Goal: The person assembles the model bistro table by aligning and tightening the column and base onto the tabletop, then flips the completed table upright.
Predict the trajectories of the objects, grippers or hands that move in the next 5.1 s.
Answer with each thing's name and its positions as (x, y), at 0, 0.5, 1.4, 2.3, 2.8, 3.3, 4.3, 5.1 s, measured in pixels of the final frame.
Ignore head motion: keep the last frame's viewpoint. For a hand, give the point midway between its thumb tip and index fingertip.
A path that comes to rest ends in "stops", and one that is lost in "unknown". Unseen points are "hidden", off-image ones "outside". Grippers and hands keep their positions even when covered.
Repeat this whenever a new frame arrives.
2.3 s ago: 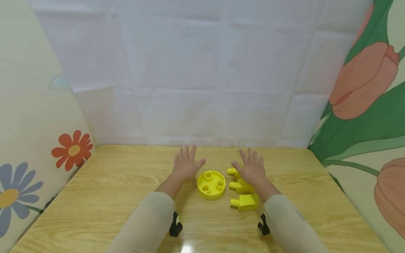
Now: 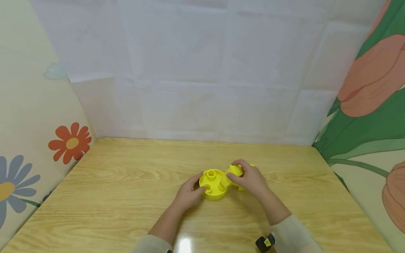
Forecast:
yellow threaded table leg: (232, 175) (228, 175) (227, 179) (226, 182) (223, 182) (221, 179) (220, 177) (223, 178)
right hand: (216, 169) (210, 170) (218, 170) (217, 175) (213, 178) (206, 174) (207, 172) (212, 169)

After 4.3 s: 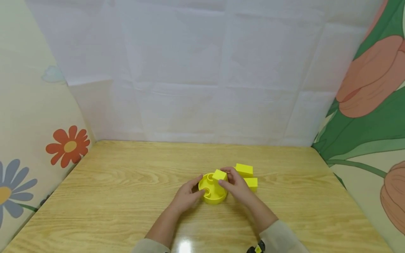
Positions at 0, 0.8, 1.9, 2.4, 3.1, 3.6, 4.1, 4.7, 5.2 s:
yellow threaded table leg: (220, 179) (223, 179) (226, 181) (227, 184) (227, 184) (227, 184) (229, 177) stops
right hand: (206, 174) (211, 171) (214, 174) (219, 177) (216, 178) (218, 178) (222, 172) (219, 172) (219, 174)

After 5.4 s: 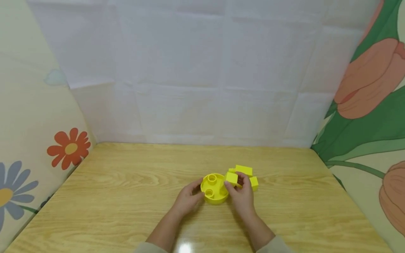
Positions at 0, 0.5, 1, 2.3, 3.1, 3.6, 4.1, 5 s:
yellow threaded table leg: (230, 181) (224, 186) (222, 188) (207, 188) (206, 186) (206, 186) stops
yellow threaded table leg: (253, 183) (253, 183) (246, 185) (241, 188) (238, 182) (234, 182) (232, 179) (228, 179)
left hand: (191, 185) (187, 180) (200, 179) (193, 182) (197, 182) (196, 182) (196, 182) (193, 179)
right hand: (218, 176) (216, 182) (239, 175) (231, 189) (227, 176) (222, 174) (216, 173) (217, 173)

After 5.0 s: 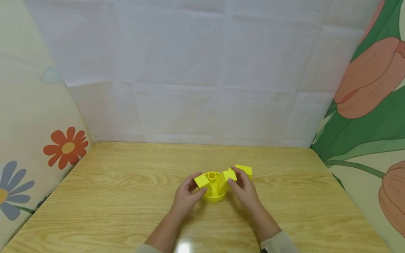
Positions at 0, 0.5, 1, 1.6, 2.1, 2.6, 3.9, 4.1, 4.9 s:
yellow threaded table leg: (227, 179) (226, 181) (224, 183) (220, 183) (218, 181) (218, 180) (221, 177) (222, 177) (225, 179)
right hand: (216, 173) (218, 176) (212, 179) (212, 179) (204, 176) (206, 173) (206, 169) (209, 170) (212, 172)

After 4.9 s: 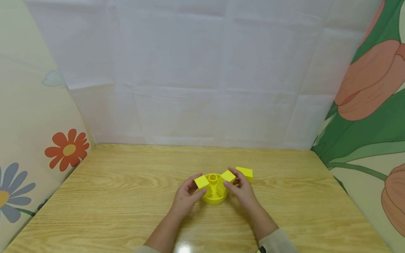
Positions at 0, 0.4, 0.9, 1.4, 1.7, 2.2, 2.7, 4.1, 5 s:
yellow threaded table leg: (204, 185) (203, 184) (203, 185) (203, 184) (203, 185) (203, 184) (202, 183) (200, 174) (200, 170)
yellow threaded table leg: (226, 181) (227, 181) (227, 185) (226, 185) (227, 185) (227, 185) (226, 186) (218, 187) (208, 188)
left hand: (191, 181) (191, 181) (191, 181) (191, 181) (191, 181) (192, 180) (188, 178) (205, 184) (198, 184)
right hand: (213, 174) (213, 174) (219, 178) (216, 180) (214, 180) (214, 180) (213, 182) (237, 172) (235, 171)

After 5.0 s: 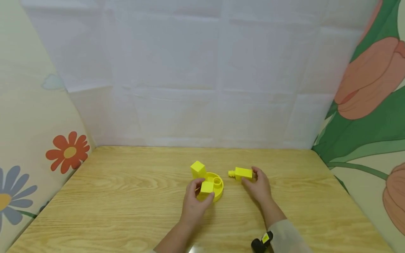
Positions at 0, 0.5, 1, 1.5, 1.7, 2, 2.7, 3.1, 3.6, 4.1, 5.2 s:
yellow threaded table leg: (199, 171) (200, 170) (203, 169) (211, 171) stops
yellow threaded table leg: (242, 174) (242, 174) (243, 176) (236, 180) (233, 178) (229, 179) (228, 181) (227, 182) (226, 184) (224, 186) (219, 182)
left hand: (197, 185) (193, 185) (193, 185) (192, 183) (191, 182) (191, 182) (194, 182) (192, 181) stops
right hand: (234, 172) (234, 174) (231, 172) (221, 173) (219, 172) (215, 172) (214, 174) (214, 176) (214, 178) (217, 178) (207, 177)

